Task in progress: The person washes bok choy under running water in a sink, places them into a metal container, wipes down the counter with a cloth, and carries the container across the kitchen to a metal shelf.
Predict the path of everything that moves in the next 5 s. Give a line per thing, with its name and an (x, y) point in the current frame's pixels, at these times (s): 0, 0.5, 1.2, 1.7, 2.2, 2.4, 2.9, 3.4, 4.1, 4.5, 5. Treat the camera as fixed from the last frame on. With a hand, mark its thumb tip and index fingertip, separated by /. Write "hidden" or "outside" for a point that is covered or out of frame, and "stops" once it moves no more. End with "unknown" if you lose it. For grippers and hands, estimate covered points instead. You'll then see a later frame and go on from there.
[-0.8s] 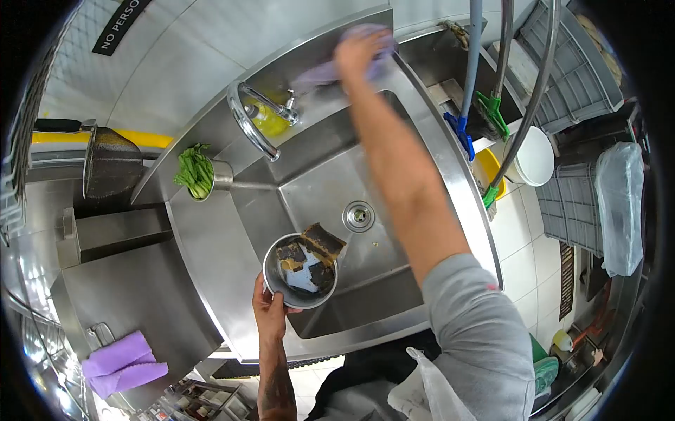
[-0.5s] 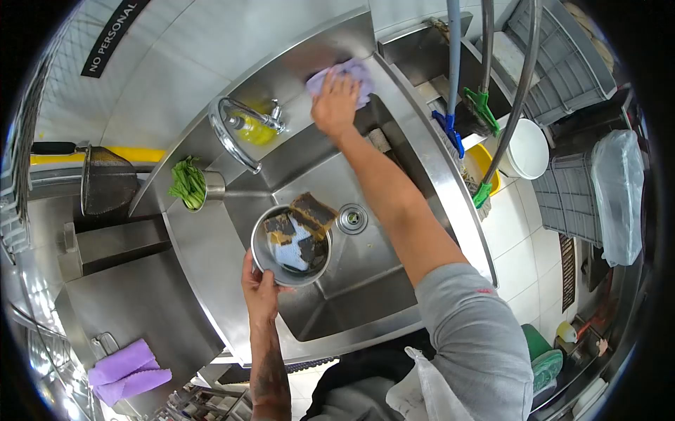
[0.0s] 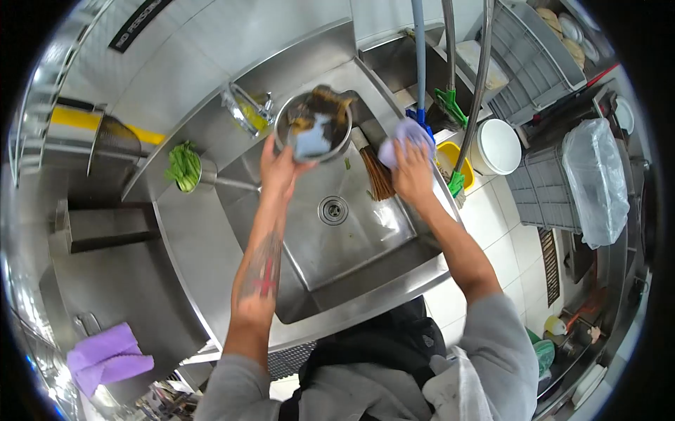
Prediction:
metal container of sponges: (313, 124) (344, 70) (343, 73) (343, 73) (343, 73) (343, 73) (343, 73) (343, 73) (343, 73) hidden hidden
pale lavender wiping cloth: (407, 143) (453, 270) (250, 214) (194, 233) (213, 117) (229, 130) (203, 318) (251, 376) (216, 332) (222, 367) hidden
metal container of bok choy: (191, 169) (191, 169) (191, 169) (146, 201) (190, 303) (205, 322) (216, 377) outside outside outside outside
left hand: (295, 143)/(283, 128) (338, 88)/(319, 85) (186, 192)/(188, 197) (142, 222)/(148, 219) (189, 320)/(190, 316) (202, 338)/(202, 334) (221, 390)/(224, 394) outside outside outside outside
right hand: (397, 165)/(399, 139) (448, 277)/(454, 264) (254, 210)/(250, 202) (201, 244)/(193, 226) (215, 127)/(230, 118) (211, 133)/(228, 120) (225, 336)/(211, 327) (250, 378)/(233, 367) (213, 343)/(203, 328) (215, 373)/(214, 363) outside/(227, 420)

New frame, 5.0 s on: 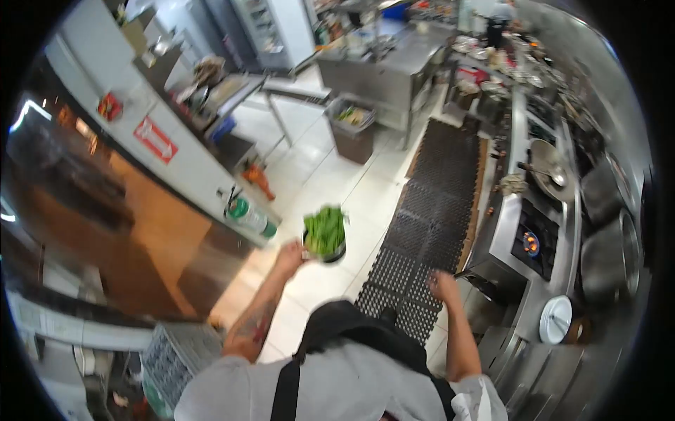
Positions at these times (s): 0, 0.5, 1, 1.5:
metal container of bok choy: (325, 236) (277, 124) (295, 46) (306, 4)
left hand: (307, 244)/(306, 248) (267, 135)/(265, 138) (285, 49)/(284, 52) (301, 5)/(301, 9)
right hand: (429, 285)/(433, 279) (415, 210)/(418, 211) (406, 190)/(405, 193) (344, 56)/(348, 56)

